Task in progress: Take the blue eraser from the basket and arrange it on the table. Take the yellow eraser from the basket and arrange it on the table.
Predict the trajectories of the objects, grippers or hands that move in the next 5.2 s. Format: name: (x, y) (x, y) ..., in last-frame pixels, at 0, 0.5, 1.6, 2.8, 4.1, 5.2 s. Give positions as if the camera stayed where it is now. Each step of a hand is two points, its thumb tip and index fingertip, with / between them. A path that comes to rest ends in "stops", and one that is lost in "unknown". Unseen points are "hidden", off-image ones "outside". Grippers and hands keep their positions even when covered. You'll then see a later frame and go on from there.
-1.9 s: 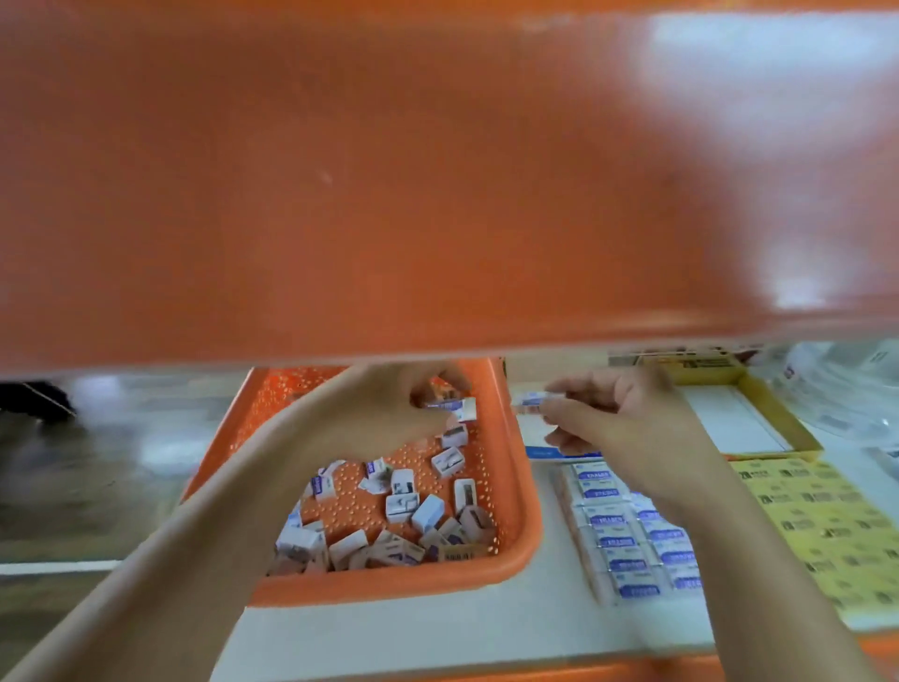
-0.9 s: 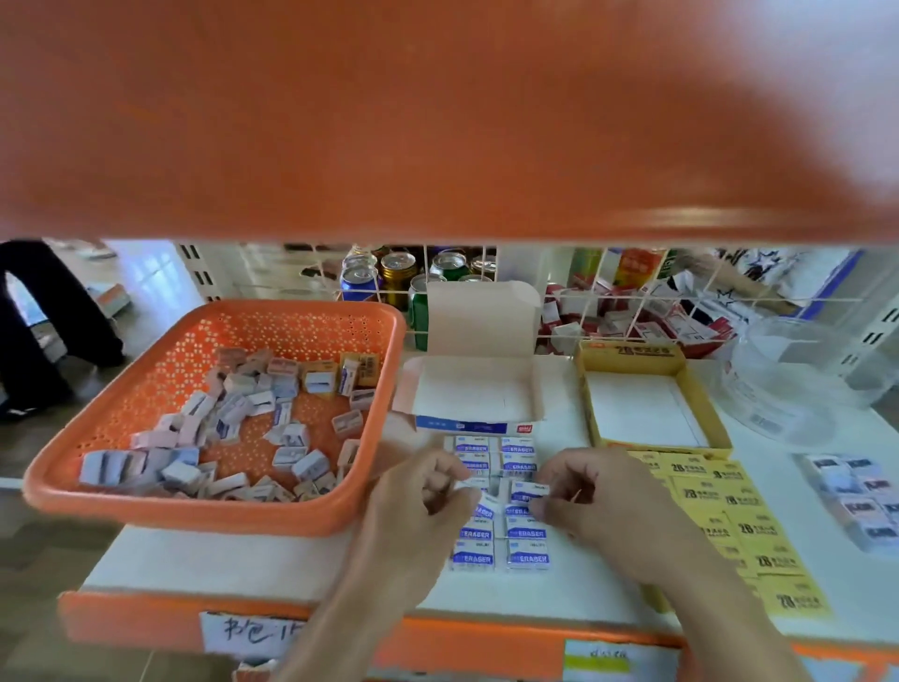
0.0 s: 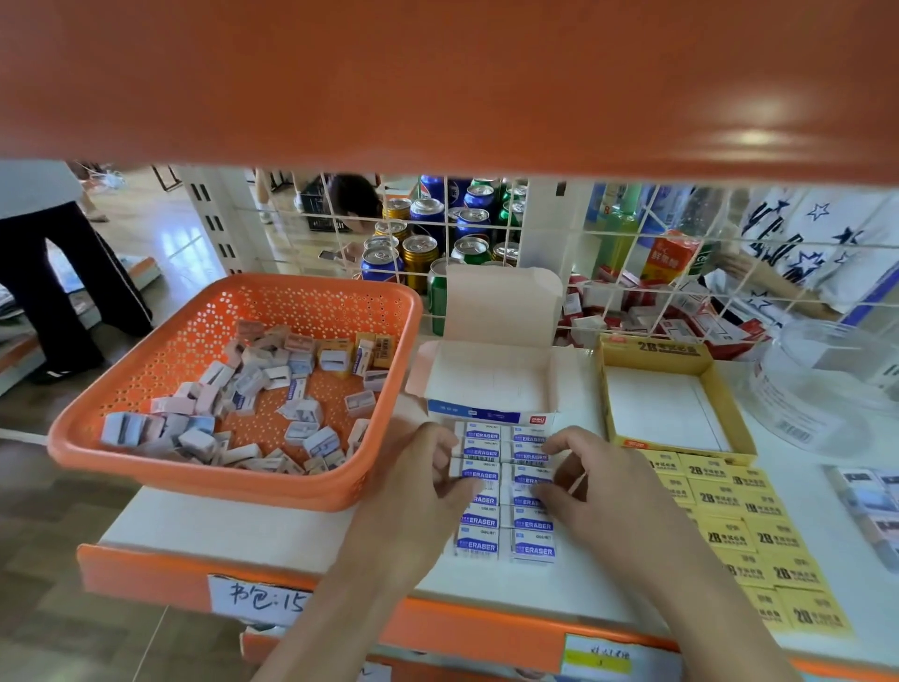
yellow 2B eraser: (334, 356) (334, 356) (334, 356) (342, 378) (699, 467) (709, 487)
yellow 2B eraser: hidden hidden hidden (353, 323) (763, 473) (755, 473)
left hand: (482, 472)/(465, 447) (481, 477)/(467, 422) (233, 414)/(238, 391) (327, 387)/(337, 369) (709, 492)/(706, 453) (704, 462)/(725, 451)
right hand: (531, 479)/(529, 446) (528, 475)/(520, 423) (315, 372)/(318, 355) (351, 341)/(353, 346) (758, 491)/(752, 459) (770, 482)/(746, 456)

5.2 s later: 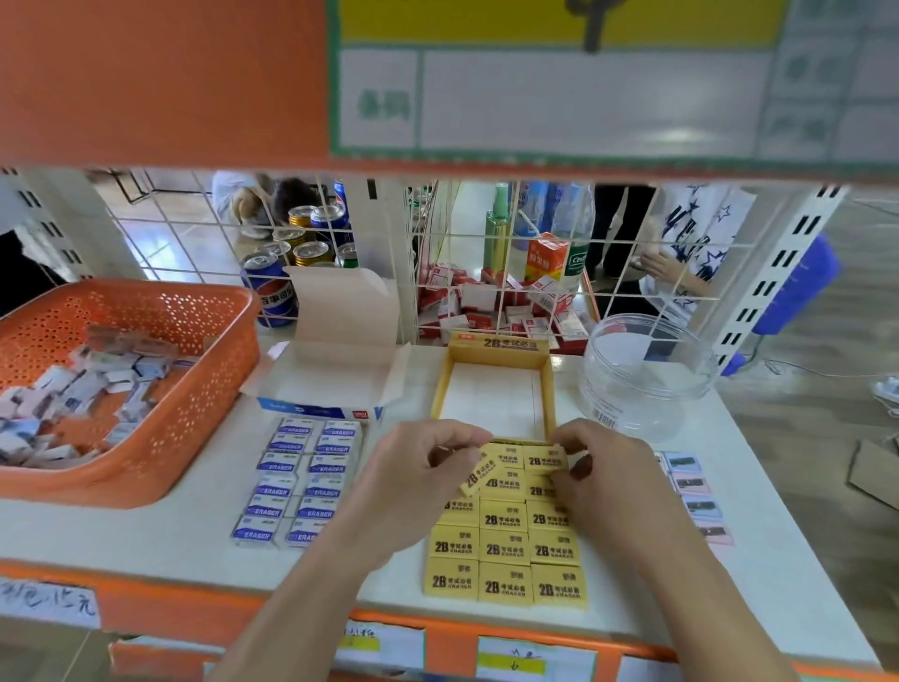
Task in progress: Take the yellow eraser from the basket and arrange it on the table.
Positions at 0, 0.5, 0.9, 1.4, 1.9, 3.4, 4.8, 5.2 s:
yellow 2B eraser: (478, 471) (523, 482) (459, 453) (458, 453) hidden hidden hidden hidden
yellow 2B eraser: hidden hidden hidden hidden hidden (237, 309) (555, 493) (536, 530)
left hand: (477, 447)/(496, 436) (517, 460)/(520, 451) (475, 452)/(459, 428) (449, 437)/(442, 416) (132, 397)/(151, 373) (198, 355)/(215, 354) (486, 478)/(488, 443) (472, 476)/(471, 439)
right hand: (558, 466)/(538, 442) (526, 504)/(511, 474) (548, 501)/(544, 468) (528, 475)/(533, 441) (203, 404)/(203, 359) (232, 311)/(253, 332) (554, 516)/(549, 486) (514, 554)/(514, 502)

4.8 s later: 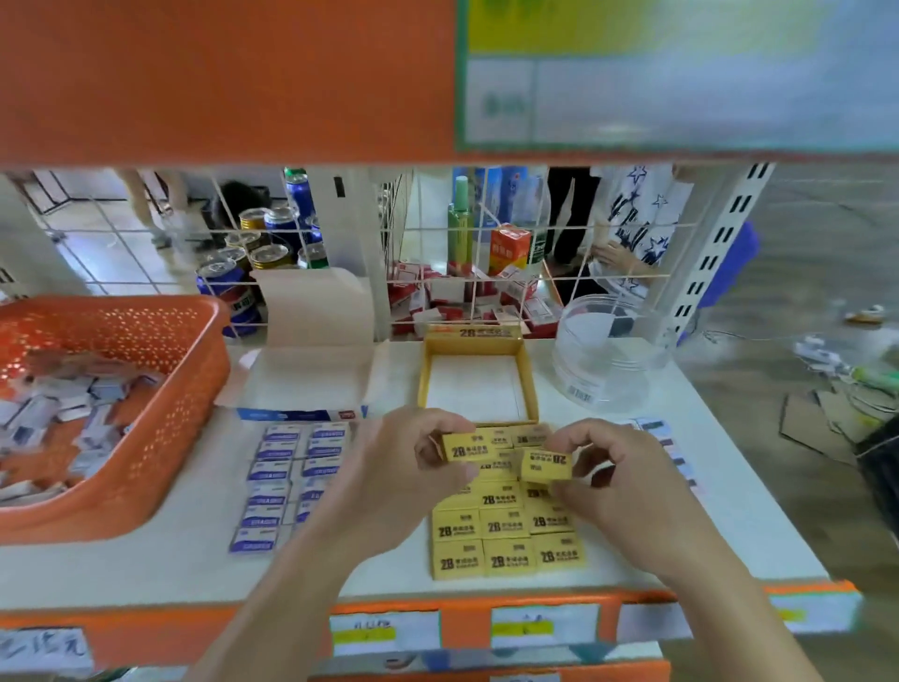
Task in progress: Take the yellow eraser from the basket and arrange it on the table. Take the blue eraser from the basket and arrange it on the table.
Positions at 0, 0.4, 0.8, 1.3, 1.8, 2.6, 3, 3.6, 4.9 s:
yellow 2B eraser: (468, 446) (453, 452) (436, 470) (437, 483) (494, 491) (460, 486) (447, 488) hidden hidden
yellow 2B eraser: (546, 465) (532, 502) (512, 516) (501, 493) (517, 489) (542, 483) hidden hidden hidden
left hand: (482, 459)/(480, 425) (468, 459)/(463, 425) (449, 470)/(443, 432) (443, 481)/(442, 438) (499, 491)/(502, 445) (495, 482)/(475, 427) (428, 458)/(403, 395) outside (31, 482)/(45, 478)
right hand: (547, 487)/(542, 459) (514, 527)/(509, 479) (509, 535)/(488, 468) (494, 498)/(498, 467) (495, 511)/(487, 469) (546, 489)/(540, 458) (458, 480)/(459, 432) (46, 407)/(41, 385) (50, 449)/(74, 435)

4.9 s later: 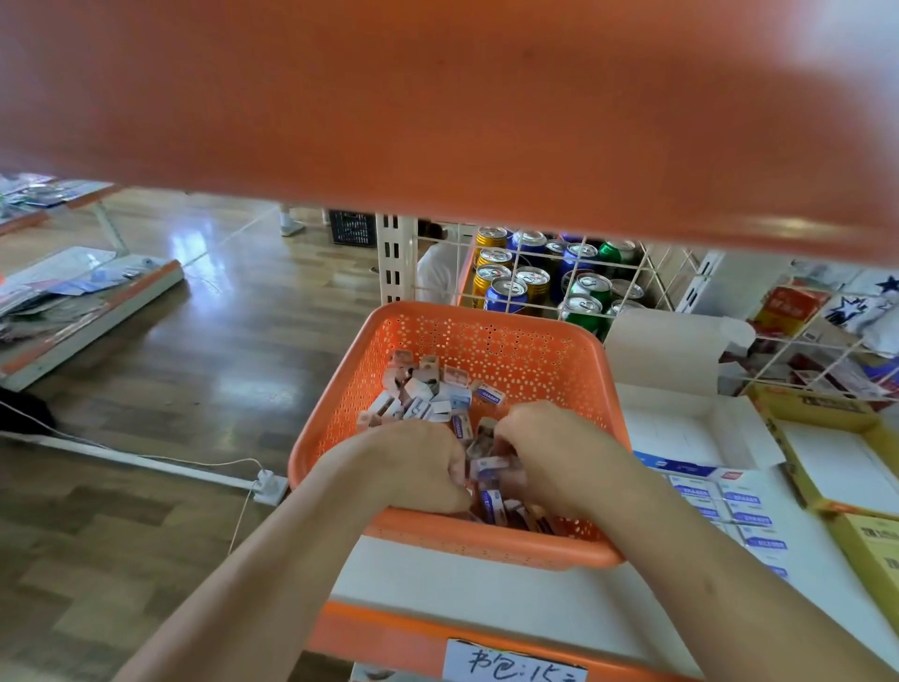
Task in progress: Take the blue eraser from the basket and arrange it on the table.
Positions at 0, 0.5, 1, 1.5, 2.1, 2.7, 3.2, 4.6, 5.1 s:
blue and white eraser: hidden hidden (669, 425) (779, 565) (723, 556) (730, 552) hidden hidden hidden
blue and white eraser: (490, 465) (573, 405) (748, 469) (819, 560) (803, 565) (797, 561) (802, 565) hidden hidden
left hand: (472, 493)/(466, 488) (501, 486)/(492, 482) (692, 442)/(702, 422) (796, 580)/(793, 564) (729, 563)/(703, 540) (733, 551)/(720, 536) (799, 541)/(787, 497) unknown
right hand: (485, 462)/(499, 451) (580, 417)/(577, 407) (751, 474)/(759, 465) (813, 574)/(826, 567) (790, 572)/(808, 562) (772, 563)/(791, 548) (795, 534)/(787, 500) (494, 490)/(494, 482) (509, 440)/(503, 431)

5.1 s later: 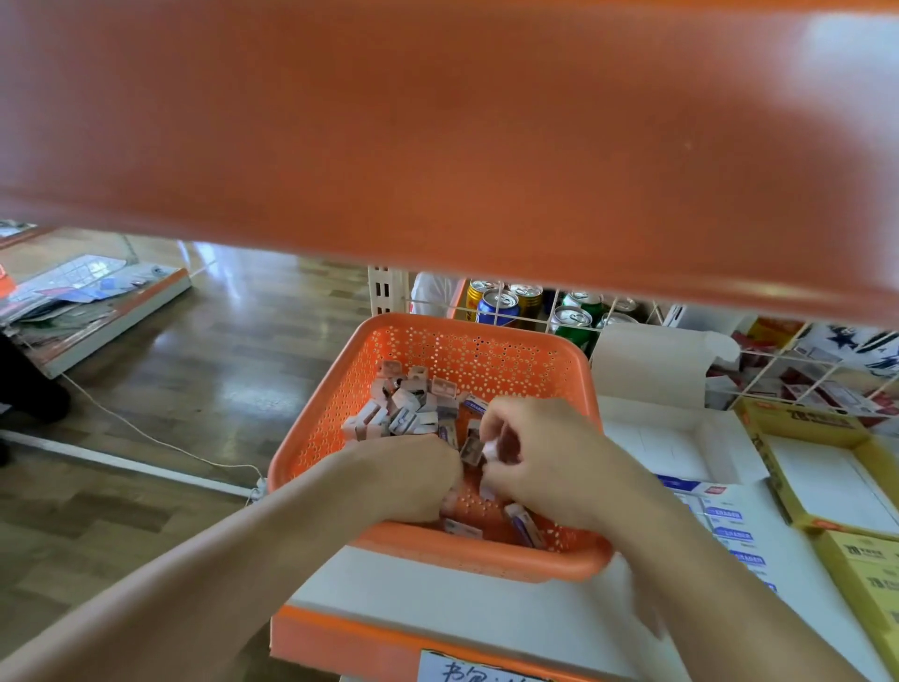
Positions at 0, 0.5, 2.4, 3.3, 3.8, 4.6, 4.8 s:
blue and white eraser: hidden (504, 494) (762, 576) hidden hidden hidden hidden
blue and white eraser: (492, 450) (635, 460) (775, 580) hidden hidden hidden hidden
blue and white eraser: hidden hidden hidden hidden hidden (599, 467) (677, 486)
blue and white eraser: hidden hidden hidden hidden (483, 482) (662, 475) (760, 524)
right hand: (486, 452)/(480, 443) (619, 479)/(620, 432) (762, 567)/(765, 542) (498, 493)/(495, 480) (485, 481)/(485, 459) (668, 475)/(670, 475) (770, 528)/(766, 513)

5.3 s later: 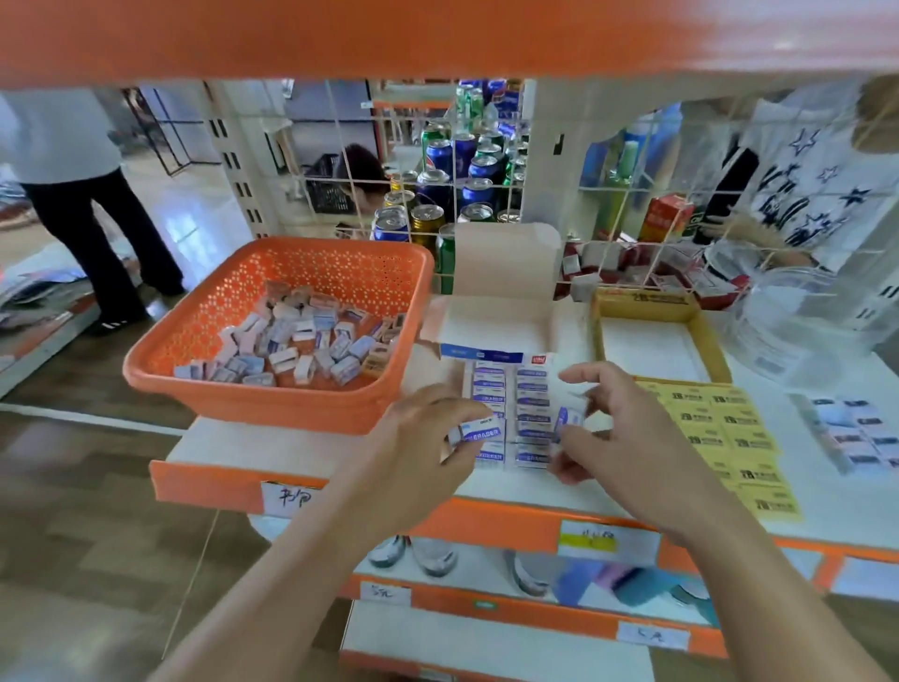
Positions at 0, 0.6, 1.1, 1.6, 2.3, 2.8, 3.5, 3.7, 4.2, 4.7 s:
blue and white eraser: (476, 429) (485, 447) (485, 445) (485, 444) hidden hidden hidden hidden (485, 445) (485, 445)
blue and white eraser: (567, 420) (539, 450) (541, 451) (539, 450) hidden hidden hidden (537, 460) stops
blue and white eraser: hidden hidden hidden hidden hidden hidden hidden (301, 321) (470, 299) (519, 358)
blue and white eraser: hidden hidden hidden hidden hidden hidden (326, 271) (359, 251) (522, 305) (583, 381)
left hand: (481, 437)/(495, 405) (480, 461)/(487, 440) (490, 452)/(479, 438) (493, 442)/(483, 419) (245, 319)/(250, 307) (256, 333)/(263, 338) (276, 333)/(305, 335) (308, 326)/(303, 316) (463, 298)/(484, 289) (519, 360)/(527, 353)
right hand: (555, 426)/(551, 385) (534, 445)/(542, 444) (530, 460)/(543, 447) (533, 457)/(543, 424) (351, 313)/(350, 297) (313, 339)/(325, 329) (321, 276)/(328, 266) (363, 250)/(359, 240) (524, 327)/(520, 310) (599, 384)/(589, 387)

